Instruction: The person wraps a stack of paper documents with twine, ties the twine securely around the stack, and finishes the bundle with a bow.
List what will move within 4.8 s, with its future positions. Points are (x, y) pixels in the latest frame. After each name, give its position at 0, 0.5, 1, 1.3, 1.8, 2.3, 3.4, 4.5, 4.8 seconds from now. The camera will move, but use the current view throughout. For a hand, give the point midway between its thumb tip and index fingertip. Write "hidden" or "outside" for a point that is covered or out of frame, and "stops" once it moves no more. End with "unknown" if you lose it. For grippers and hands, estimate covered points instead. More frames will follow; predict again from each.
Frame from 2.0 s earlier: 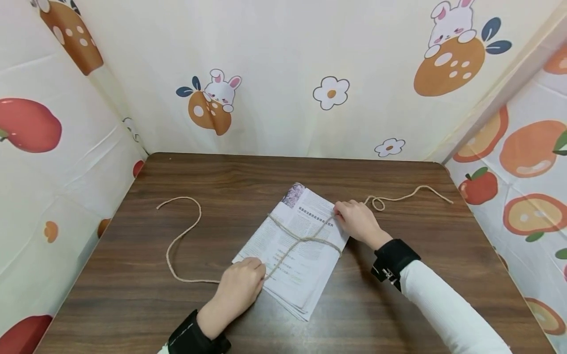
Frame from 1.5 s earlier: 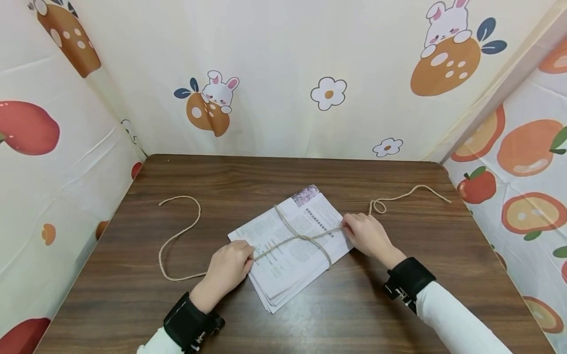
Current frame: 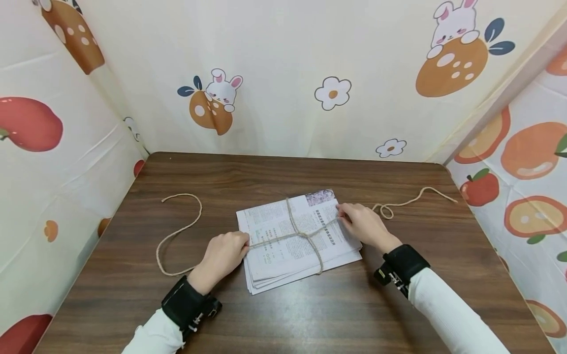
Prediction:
left hand: (245, 251) (248, 238) (249, 233) (247, 233) (245, 235) (246, 233) (244, 225) stops
right hand: (342, 219) (347, 226) (349, 229) (352, 228) (355, 228) (354, 228) (351, 226) (346, 228) (347, 230)

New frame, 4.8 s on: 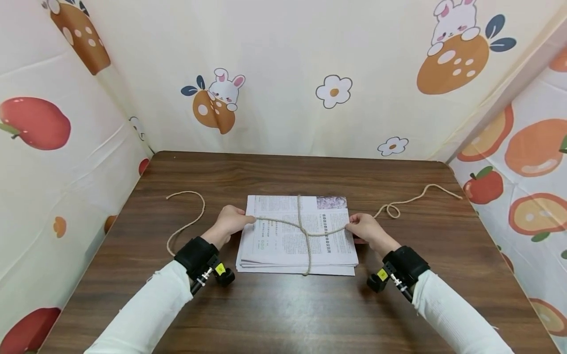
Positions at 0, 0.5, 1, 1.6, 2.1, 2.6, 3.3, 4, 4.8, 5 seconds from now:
stack of folded newspapers: (298, 234) (299, 236) (299, 236) (301, 221) (304, 196) (305, 234) (305, 243) stops
length of beige twine: (304, 231) (306, 231) (306, 232) (308, 221) (312, 194) (311, 231) (309, 237) stops
left hand: (247, 218) (247, 221) (248, 221) (244, 207) (240, 194) (245, 238) (243, 255) (229, 252) (225, 221) (227, 216)
right hand: (349, 228) (350, 227) (350, 226) (358, 210) (367, 202) (368, 238) (363, 250) (390, 252) (389, 261) (382, 252)

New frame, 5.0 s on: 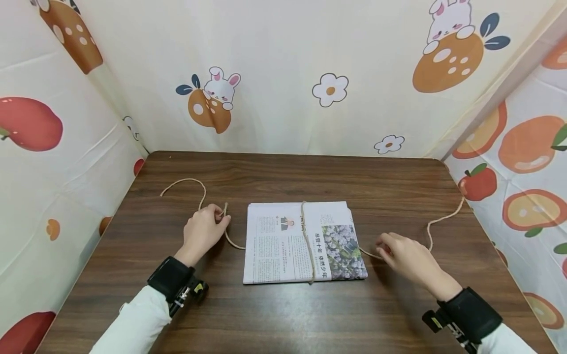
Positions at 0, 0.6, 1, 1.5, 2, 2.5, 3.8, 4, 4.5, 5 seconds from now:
left hand: (224, 216) (230, 209) (235, 207) (249, 205) (275, 221) (278, 227) (280, 236) (277, 238) (262, 236) (255, 236)
right hand: (379, 250) (354, 233) (340, 237) (325, 232) (297, 223) (293, 229) (371, 198) (382, 195) (391, 198) (385, 221)

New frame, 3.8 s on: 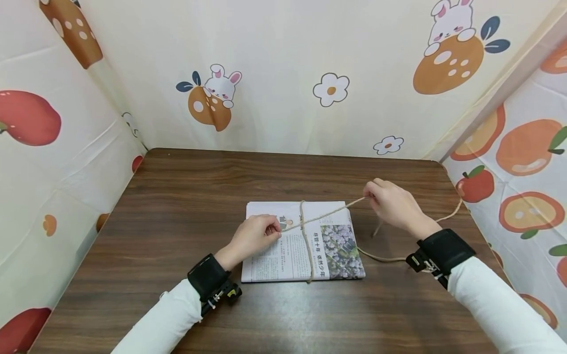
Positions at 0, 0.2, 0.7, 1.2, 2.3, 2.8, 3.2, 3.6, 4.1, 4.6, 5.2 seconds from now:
left hand: (279, 235) (276, 237) (261, 235) (254, 235) (253, 239) (252, 242) (251, 242) (252, 240) (257, 235) (275, 215) (293, 205)
right hand: (371, 198) (381, 195) (390, 199) (383, 221) (437, 218) (430, 236) (441, 226) (445, 204) (417, 174) (353, 184) (316, 200)

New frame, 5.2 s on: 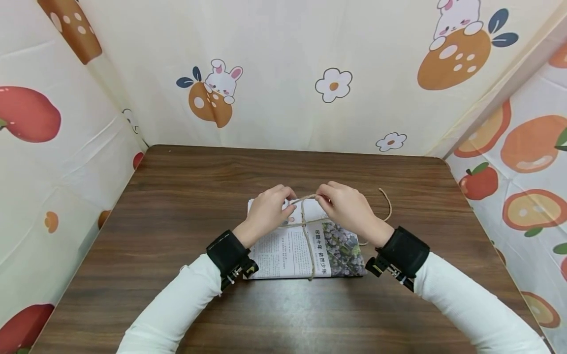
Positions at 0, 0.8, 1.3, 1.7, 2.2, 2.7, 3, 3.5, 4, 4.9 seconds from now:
left hand: (295, 203) (288, 202) (286, 203) (289, 206) (292, 208) (296, 214) (297, 218) (297, 221) (293, 211) (320, 242)
right hand: (318, 198) (316, 201) (317, 211) (316, 226) (313, 231) (313, 228) (311, 226) (312, 231) (323, 232) (338, 231)

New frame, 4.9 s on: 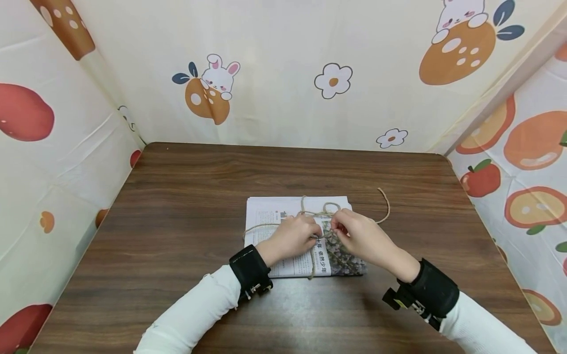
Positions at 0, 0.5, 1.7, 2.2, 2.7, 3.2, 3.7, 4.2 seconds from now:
left hand: (319, 241) (318, 241) (308, 245) (288, 244) (259, 242) (241, 236) (259, 227) (292, 238)
right hand: (338, 231) (357, 216) (368, 226) (377, 216) (382, 212) (373, 217) (356, 212) (344, 214)

